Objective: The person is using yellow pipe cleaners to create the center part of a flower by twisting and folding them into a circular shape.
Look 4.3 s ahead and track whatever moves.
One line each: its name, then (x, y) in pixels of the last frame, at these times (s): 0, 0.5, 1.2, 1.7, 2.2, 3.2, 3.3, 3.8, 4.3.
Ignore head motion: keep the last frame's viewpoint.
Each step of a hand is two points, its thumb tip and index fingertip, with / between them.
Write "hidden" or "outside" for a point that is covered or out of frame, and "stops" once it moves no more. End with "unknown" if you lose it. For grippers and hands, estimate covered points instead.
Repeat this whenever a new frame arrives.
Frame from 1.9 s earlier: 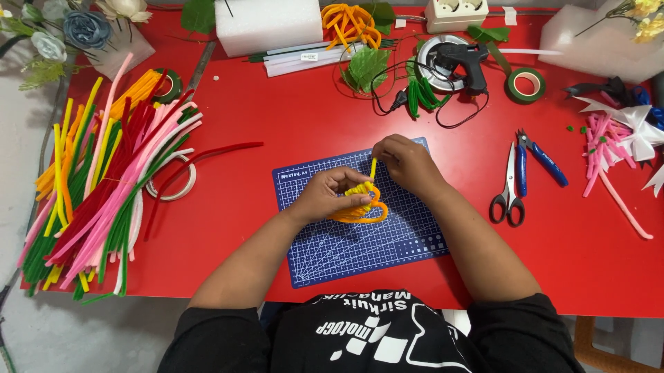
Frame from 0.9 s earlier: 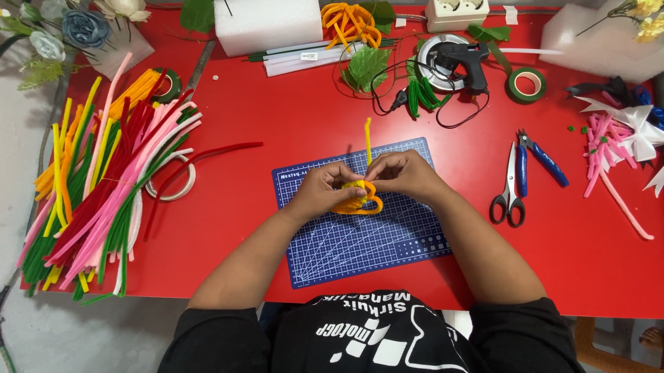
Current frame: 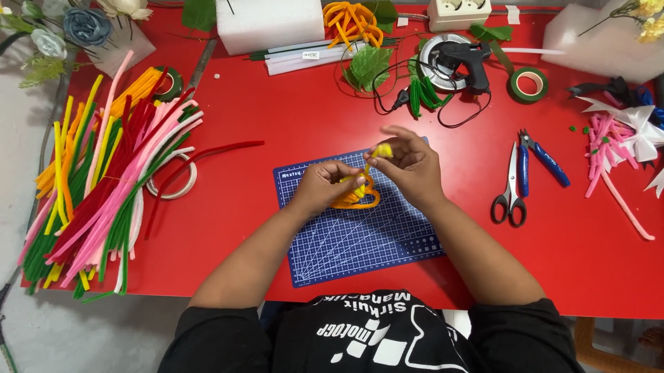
orange and yellow woven pipe cleaner petal: (355, 193) (355, 198) (350, 186) (349, 183) (345, 182) stops
left hand: (363, 182)/(362, 171) (369, 185)/(368, 174) (355, 169)/(356, 158) (352, 164)/(351, 154) stops
right hand: (370, 162)/(383, 127) (366, 168)/(371, 163) (379, 167)/(363, 156) (366, 164)/(362, 165) (363, 169)/(357, 176) (361, 170)/(362, 157) (362, 169)/(362, 155) (362, 176)/(364, 144) (361, 170)/(356, 155)

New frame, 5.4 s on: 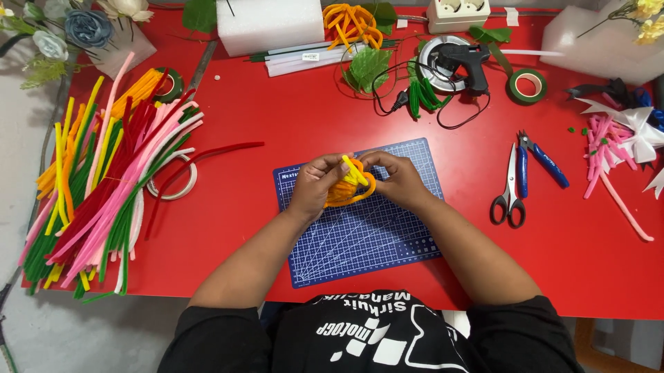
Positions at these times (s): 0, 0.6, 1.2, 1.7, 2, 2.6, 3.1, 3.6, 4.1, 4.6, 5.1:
orange and yellow woven pipe cleaner petal: (350, 183) (348, 184) (348, 179) (345, 178) (345, 179) (348, 175) (352, 179) (360, 183) (360, 182) (360, 174) (367, 188)
left hand: (349, 163)/(350, 154) (344, 162)/(349, 153) (345, 159)/(347, 150) (344, 155)/(343, 146) (347, 154)/(345, 146) (347, 156)/(347, 142) (337, 150)/(347, 145) (348, 160)/(352, 151) (348, 156)/(347, 151) (353, 171)/(360, 151) (373, 180)/(377, 170)
right hand: (358, 183)/(360, 170) (371, 164)/(368, 159) (359, 175)/(361, 169) (354, 174)/(355, 165) (354, 172)/(355, 163) (356, 171)/(355, 166) (359, 165)/(357, 162) (365, 169)/(364, 165) (363, 167)/(362, 162) (397, 149)/(386, 142) (386, 183)/(387, 174)

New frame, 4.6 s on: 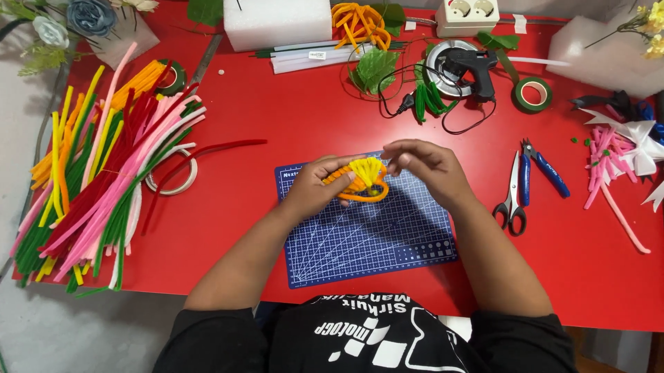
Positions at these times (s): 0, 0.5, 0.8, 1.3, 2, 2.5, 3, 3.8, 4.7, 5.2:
orange and yellow woven pipe cleaner petal: (361, 179) (368, 195) (368, 201) (369, 209) (372, 202) (369, 203) (369, 208) (367, 197) stops
left hand: (353, 176)/(361, 157) (374, 187)/(378, 177) (376, 195)/(379, 190) (377, 198)/(381, 193) (369, 189)/(374, 183) (364, 190)/(369, 184) (370, 194)/(374, 189) (366, 183)/(370, 175) stops
right hand: (399, 156)/(387, 148) (387, 190)/(388, 180) (384, 192)/(388, 191) (381, 199)/(388, 199) (388, 193)/(389, 191) (391, 190)/(382, 185) (381, 199)/(382, 195) (384, 183)/(378, 181) (389, 189)/(380, 178) (381, 188)/(381, 180)

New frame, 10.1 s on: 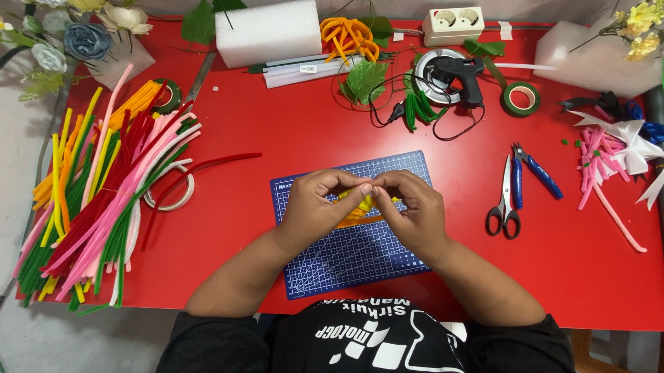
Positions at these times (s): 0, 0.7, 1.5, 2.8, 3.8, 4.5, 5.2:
orange and yellow woven pipe cleaner petal: (359, 206) (362, 188) (355, 206) (348, 208) (349, 211) (348, 212) (352, 218)
left hand: (369, 188)/(369, 180) (360, 194)/(356, 185) (347, 193)/(346, 188) (351, 200)/(352, 197) (354, 204)/(350, 190) (352, 199)/(351, 189) (359, 207)/(359, 199)
right hand: (376, 188)/(372, 184) (372, 178)/(369, 170) (356, 196)/(353, 189) (364, 178)/(361, 192) (356, 196)/(360, 184) (352, 195)/(355, 186) (361, 184)/(359, 176)

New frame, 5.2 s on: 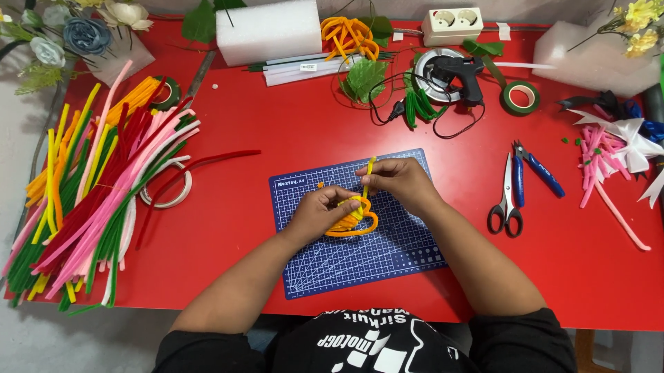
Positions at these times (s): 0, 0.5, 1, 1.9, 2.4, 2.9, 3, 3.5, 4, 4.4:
left hand: (360, 204)/(360, 196) (357, 203)/(356, 194) (349, 191)/(348, 187) (349, 193)/(351, 189) (348, 192)/(350, 187) (345, 191)/(346, 183) (347, 193)/(349, 185) (347, 199)/(352, 189) (354, 208)/(360, 199) (354, 212)/(359, 199)
right hand: (361, 180)/(359, 173) (354, 189)/(356, 178) (369, 178)/(353, 187) (355, 192)/(364, 199) (360, 186)/(368, 197) (356, 193)/(362, 184) (357, 195)/(366, 188) (356, 197)/(372, 188) (358, 185)/(375, 182) (358, 199)/(351, 197)

